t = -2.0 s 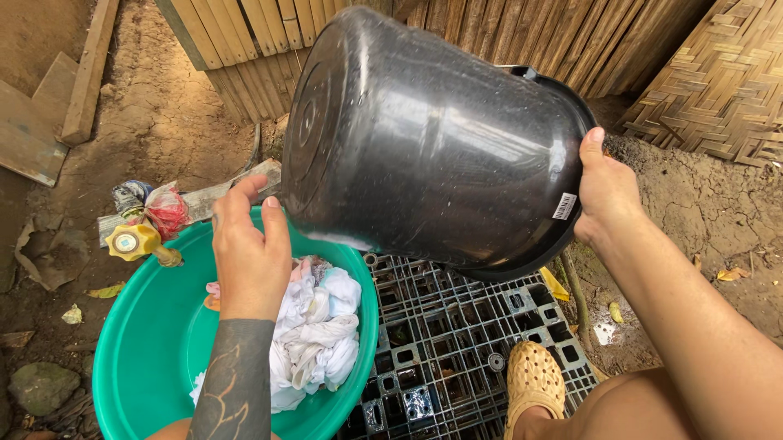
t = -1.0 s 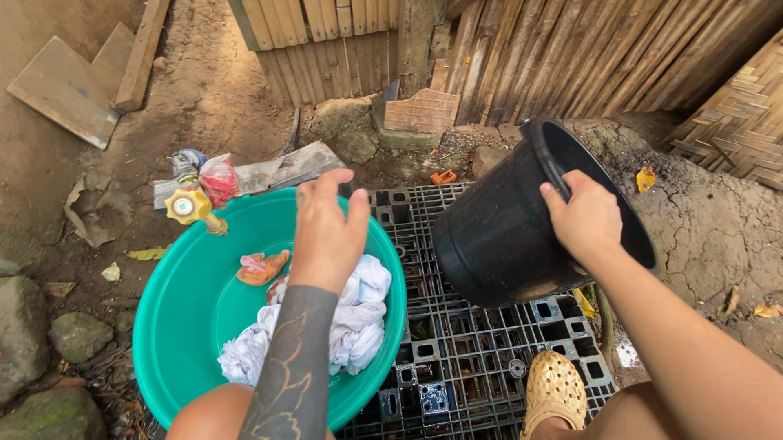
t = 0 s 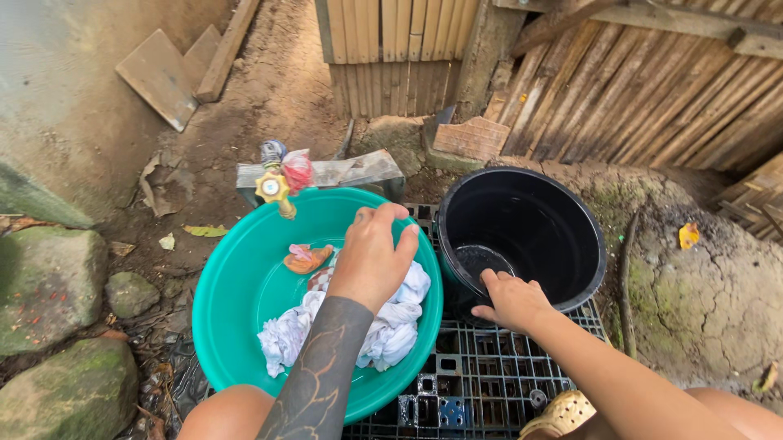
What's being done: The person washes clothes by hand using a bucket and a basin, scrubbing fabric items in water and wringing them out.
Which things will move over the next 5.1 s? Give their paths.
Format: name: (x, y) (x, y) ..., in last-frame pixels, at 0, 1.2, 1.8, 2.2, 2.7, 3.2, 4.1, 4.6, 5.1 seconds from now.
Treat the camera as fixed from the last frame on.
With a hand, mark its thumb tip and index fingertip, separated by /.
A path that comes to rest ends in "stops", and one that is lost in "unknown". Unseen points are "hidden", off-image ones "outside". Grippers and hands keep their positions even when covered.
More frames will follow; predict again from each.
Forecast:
small plain white garment: hidden (350, 289) (325, 269) (313, 244) (321, 235) (331, 238) (337, 220) (349, 192) (357, 203)
left hand: (413, 230)/(401, 214) (336, 272)/(334, 251) (354, 275)/(348, 252) (350, 226)/(346, 227) (343, 229)/(330, 227) (338, 230)/(329, 221) (381, 301)/(369, 276) (397, 255)/(381, 232) (338, 215)/(332, 197)
right hand: (476, 308)/(487, 281) (391, 288)/(383, 290) (366, 265)/(360, 262) (394, 231)/(382, 214) (425, 216)/(423, 207) (438, 189)/(436, 196) (397, 189)/(396, 179) (431, 159)/(426, 142) (460, 160)/(449, 153)

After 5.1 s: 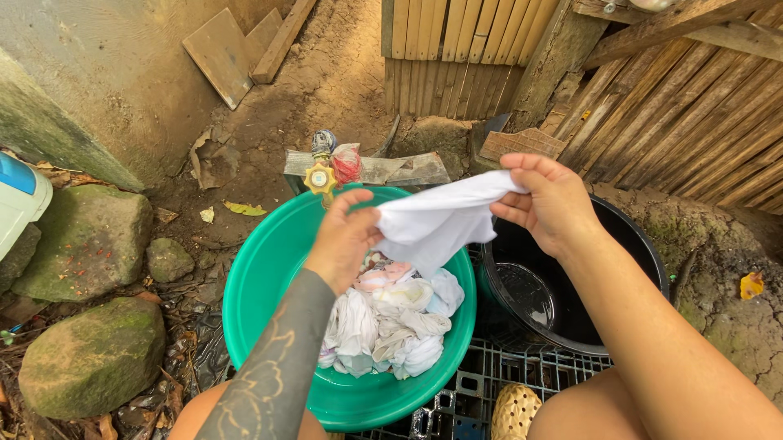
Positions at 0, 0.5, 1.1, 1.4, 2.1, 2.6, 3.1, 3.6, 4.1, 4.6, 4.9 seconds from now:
small plain white garment: (440, 220) (402, 246) hidden hidden (534, 243) (491, 275) stops
plain white garment: hidden hidden hidden hidden (402, 325) (402, 325) (396, 332) (396, 317) (402, 263) (416, 242) (413, 230)
left hand: (375, 214)/(370, 195) (357, 193)/(354, 169) (426, 260)/(427, 225) (420, 226)/(423, 191) (417, 238)/(428, 232) (416, 247)/(421, 241) (412, 264)/(413, 256) (408, 280)/(406, 267) (422, 243)/(410, 244) (396, 231)/(379, 227) (375, 232)/(359, 232)
right hand: (514, 172)/(502, 163) (451, 236)/(454, 215) (501, 159)/(495, 159) (567, 148)/(557, 145) (568, 213)/(570, 209) (512, 216)/(517, 209) (430, 344)/(409, 340) (421, 302)/(415, 306) (437, 235)/(434, 214) (465, 190)/(464, 180) (496, 168)/(487, 159)

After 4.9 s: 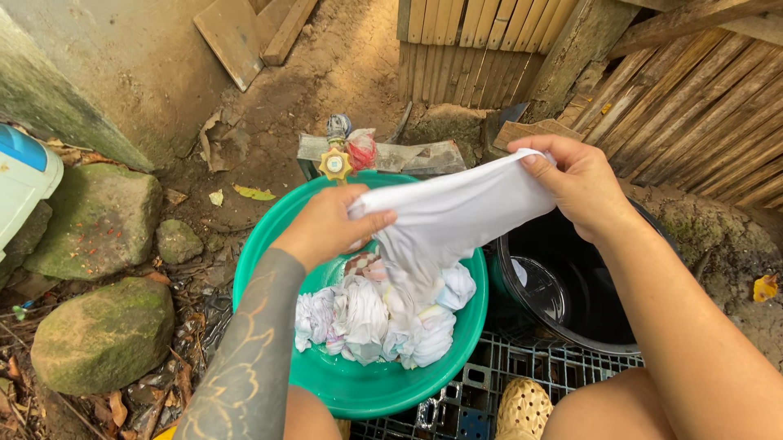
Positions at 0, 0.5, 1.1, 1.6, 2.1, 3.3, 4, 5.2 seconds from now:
plain white garment: (447, 220) (425, 211) (459, 229) (451, 213) (515, 207) hidden (558, 318) (558, 318)
white garment with teal trim: hidden hidden hidden hidden hidden hidden (418, 330) (403, 243)
left hand: (393, 221)/(375, 220) (343, 176)/(340, 184) (358, 240)/(346, 225) (378, 192)/(378, 171) (428, 217)/(423, 179) (437, 270)/(433, 256) (418, 283)/(411, 266) (368, 219)/(358, 198)
right hand: (522, 158)/(512, 149) (543, 168)/(525, 171) (579, 144)/(565, 147) (508, 178)/(511, 146) (569, 142)/(561, 131) (466, 275)/(460, 267) (433, 349)/(417, 342) (448, 244)/(448, 219)

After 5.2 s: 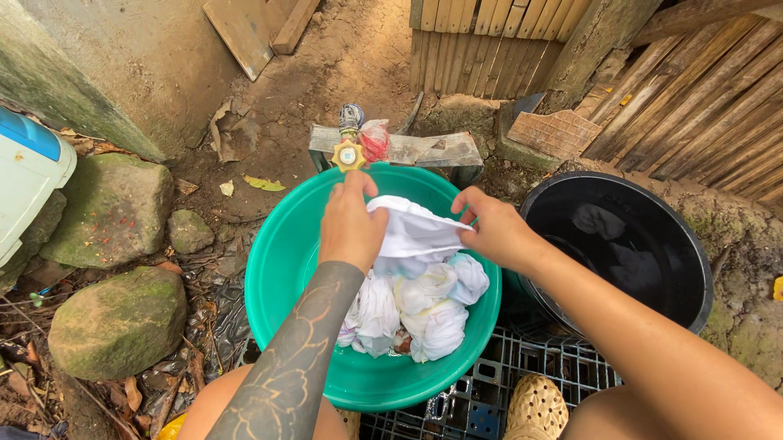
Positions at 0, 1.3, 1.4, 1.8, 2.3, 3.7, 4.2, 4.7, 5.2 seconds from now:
white garment with teal trim: (414, 235) (526, 211) (545, 201) (610, 188) (552, 231) hidden (538, 252) stops
white and light blue garment: (467, 277) (467, 277) (467, 277) (467, 277) (467, 277) (444, 254) (475, 245) (463, 227) (466, 209)
left hand: (378, 210)/(369, 189) (380, 227)/(372, 233) (384, 234)/(382, 231) (413, 254)/(413, 247) (416, 257)/(416, 250) (417, 262)/(415, 259) (463, 239)/(460, 226) (389, 229)/(411, 216) (361, 186)/(370, 169)
right hand: (459, 237)/(460, 211) (545, 164)/(555, 154) (585, 138)/(589, 128) (693, 116)/(694, 103) (582, 195)/(579, 184) (465, 254)/(465, 254) (485, 221)/(472, 200) (499, 219)/(508, 213) (543, 161)/(543, 158)

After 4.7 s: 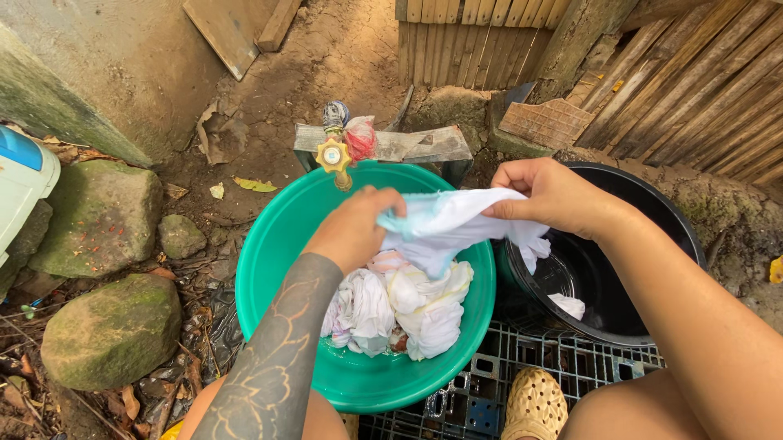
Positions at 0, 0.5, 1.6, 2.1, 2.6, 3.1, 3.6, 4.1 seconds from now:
white and light blue garment: (450, 224) (452, 206) (572, 303) stops
white garment with yellow trim: (428, 308) (428, 308) (428, 308) (428, 308) (423, 305) (416, 287) (437, 237) (458, 207)
left hand: (377, 228)/(399, 214) (347, 185)/(355, 167) (412, 227)/(407, 225) (411, 245)/(407, 242) (406, 255)/(398, 250) (389, 275)/(386, 246) (393, 180)/(388, 188) (441, 259)/(420, 193)
right hand: (489, 214)/(498, 208) (530, 153)/(531, 150) (622, 276)/(611, 275) (456, 243)/(454, 241) (463, 295)/(442, 282) (406, 254)/(404, 248) (495, 172)/(487, 155) (525, 135)/(510, 135)

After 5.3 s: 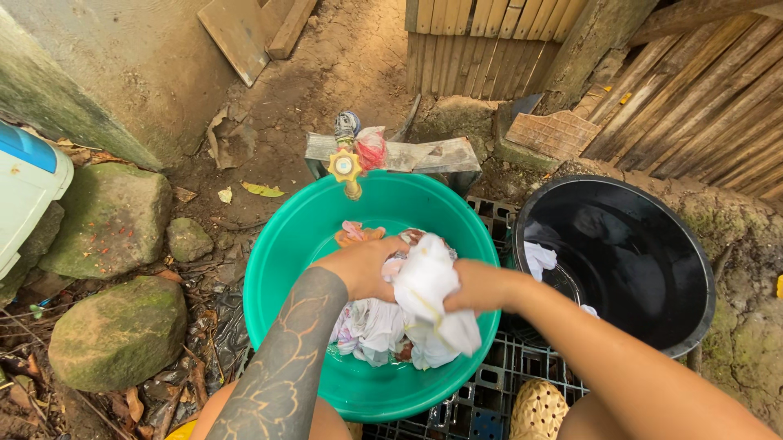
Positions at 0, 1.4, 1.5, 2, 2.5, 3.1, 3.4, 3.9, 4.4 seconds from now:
white garment with yellow trim: (434, 291) (415, 333) stops
white garment with pink trim: hidden (425, 258) (426, 261) (405, 288) (420, 256) (442, 218) (452, 231) (492, 209) (602, 249)
left hand: (399, 302)/(405, 248) (406, 271)/(399, 255) (405, 274)/(397, 256) (395, 267)/(400, 239) (385, 223)/(375, 218) (397, 199)/(379, 186) (388, 213)/(382, 187) (437, 214)/(439, 206) (446, 243)/(443, 242)
right hand: (447, 308)/(447, 289) (441, 284)/(424, 278) (445, 293)/(427, 284) (418, 247)/(417, 256) (446, 241)/(448, 229) (486, 170)/(488, 170) (515, 168)/(513, 145) (543, 155)/(531, 151) (656, 194)/(641, 210)

